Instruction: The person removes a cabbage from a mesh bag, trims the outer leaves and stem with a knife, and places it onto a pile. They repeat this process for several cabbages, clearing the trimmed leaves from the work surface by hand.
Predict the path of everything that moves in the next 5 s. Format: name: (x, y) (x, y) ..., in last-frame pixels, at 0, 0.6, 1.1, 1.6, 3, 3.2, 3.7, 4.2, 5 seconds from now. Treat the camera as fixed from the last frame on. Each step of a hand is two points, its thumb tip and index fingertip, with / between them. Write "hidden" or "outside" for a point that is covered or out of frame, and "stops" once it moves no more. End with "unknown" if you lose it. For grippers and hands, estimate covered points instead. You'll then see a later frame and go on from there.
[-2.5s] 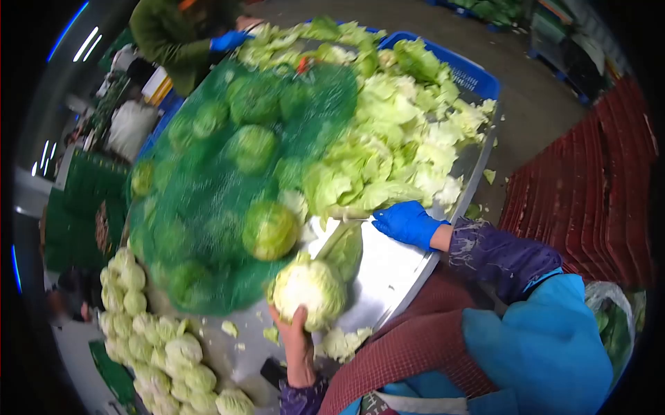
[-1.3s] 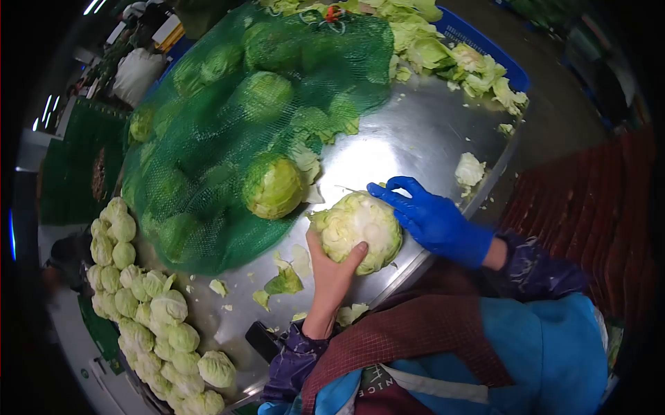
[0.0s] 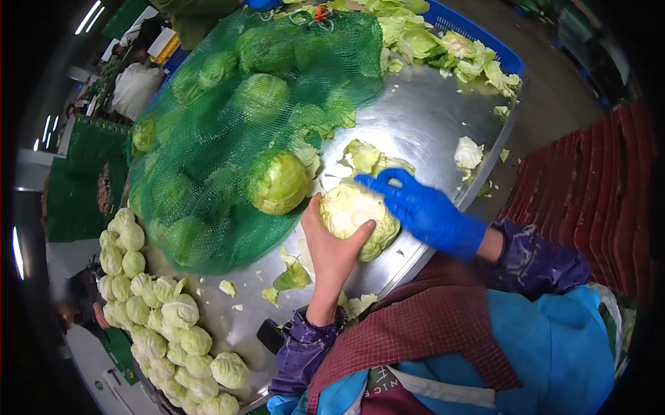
large pale green cabbage: (359, 219) (350, 230) (344, 229) (366, 225) (376, 230) (361, 228) (353, 228) (351, 231) (347, 226)
curved knife: (351, 179) (374, 154) (372, 154) (363, 169) (347, 153) (355, 143) (359, 179) (357, 186) (348, 187)
left hand: (370, 225)/(318, 199) (349, 243)/(310, 205) (360, 251)/(302, 221) (379, 246)/(330, 205) (390, 247)/(340, 212) (377, 250)/(320, 220) (376, 247)/(312, 223) (375, 250)/(310, 226) (366, 245)/(307, 216)
right hand: (387, 206)/(366, 176) (380, 184)/(375, 156) (398, 185)/(379, 156) (383, 181)/(365, 162) (361, 167)/(354, 150) (363, 181)/(365, 148) (368, 208)/(374, 179) (365, 217)/(370, 187) (369, 211)/(357, 186)

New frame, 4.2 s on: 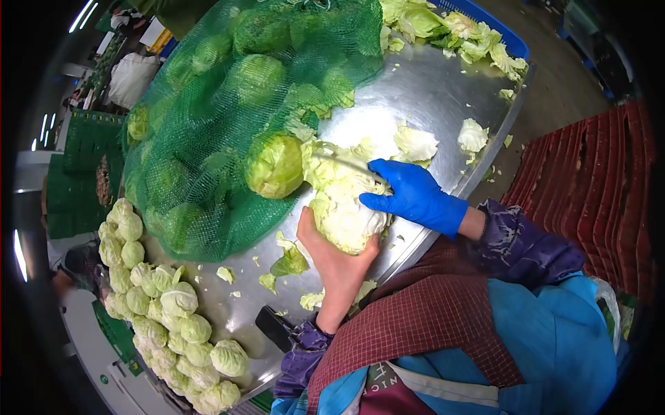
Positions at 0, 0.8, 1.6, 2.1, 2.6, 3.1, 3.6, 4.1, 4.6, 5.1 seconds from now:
large pale green cabbage: (349, 216) (344, 210) (361, 199) (343, 202) (371, 209) (358, 218) (375, 174) (347, 190) (353, 204) (347, 210)
curved knife: (355, 168) (345, 170) (338, 139) (387, 144) (341, 160) (339, 152) (329, 131) (335, 138) (341, 145) (346, 109)
left hand: (374, 236)/(306, 210) (364, 230)/(303, 200) (379, 218)/(322, 179) (363, 223)/(305, 198) (387, 240)/(329, 199) (376, 257)/(315, 215) (394, 198)/(349, 152) (378, 220)/(312, 197) (379, 219)/(321, 210) (345, 235)/(315, 216)
right hand: (363, 201)/(369, 169) (368, 194)/(355, 168) (362, 159)/(346, 122) (392, 157)/(385, 132) (361, 179)/(338, 153) (350, 180)/(351, 149) (345, 150)/(339, 118) (361, 187)/(328, 142) (369, 164)/(364, 156) (386, 153)/(361, 114)

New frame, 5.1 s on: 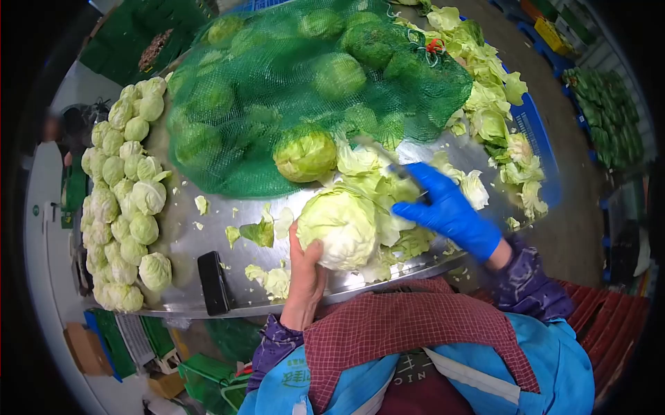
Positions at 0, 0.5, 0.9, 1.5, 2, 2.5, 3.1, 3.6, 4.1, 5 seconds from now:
large pale green cabbage: (337, 227) (349, 236) (346, 232) (324, 221) (331, 222) (346, 231) (343, 233) (343, 248) (338, 217) (179, 223)
curved knife: (389, 160) (421, 161) (359, 185) (361, 186) (406, 179) (359, 202) (372, 199) (431, 129) (418, 173) (364, 212)
left hand: (324, 243)/(310, 214) (326, 251)/(320, 220) (295, 233)/(322, 211) (313, 241)/(286, 220) (302, 235)/(301, 214) (299, 232)/(337, 216) (301, 237)/(346, 224) (287, 246)/(332, 223) (277, 227)/(336, 201) (153, 244)/(173, 217)
right hand: (394, 209)/(396, 170) (418, 185)/(423, 178) (375, 219)/(376, 185) (360, 227)/(368, 211) (400, 212)/(401, 208) (375, 253)/(368, 189) (390, 240)/(380, 202) (415, 177)/(414, 156) (394, 245)/(376, 185) (365, 241)/(360, 237)

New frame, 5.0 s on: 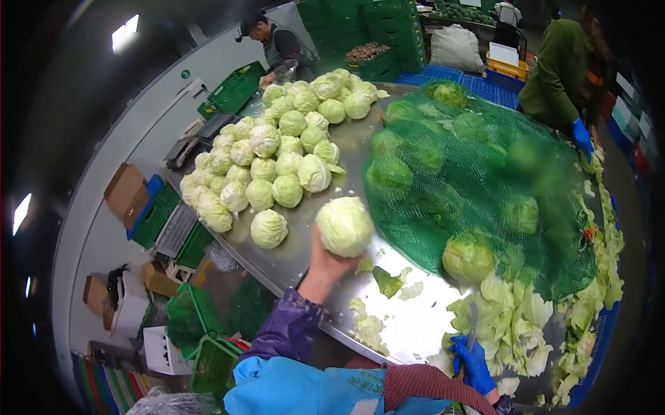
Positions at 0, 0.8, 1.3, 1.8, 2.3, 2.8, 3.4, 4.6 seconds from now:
large pale green cabbage: (345, 226) (289, 168) stops
small yellow-green cabbage: (469, 258) (469, 258) (472, 268) (469, 309) (470, 326) (473, 338) (461, 336) (474, 322)
curved knife: (473, 327) (469, 337) (592, 338) (501, 301) (478, 323) (484, 326) (511, 330) (481, 306)
heap of trimmed cabbage leaves: (509, 324) (515, 321) (585, 366) (580, 353) stops
left hand: (312, 221)/(343, 217) (410, 234)/(409, 222) (469, 283)/(469, 251) (465, 323)/(451, 290) (472, 337)/(466, 298) (463, 360)/(471, 315) (457, 340)/(450, 311) (477, 336)/(463, 296)
right hand: (458, 346)/(455, 341) (467, 348)/(465, 342) (577, 344)/(574, 345) (485, 324)/(490, 312) (487, 351)/(489, 340) (487, 345)/(487, 339) (507, 344)/(513, 323) (486, 338)/(490, 312)

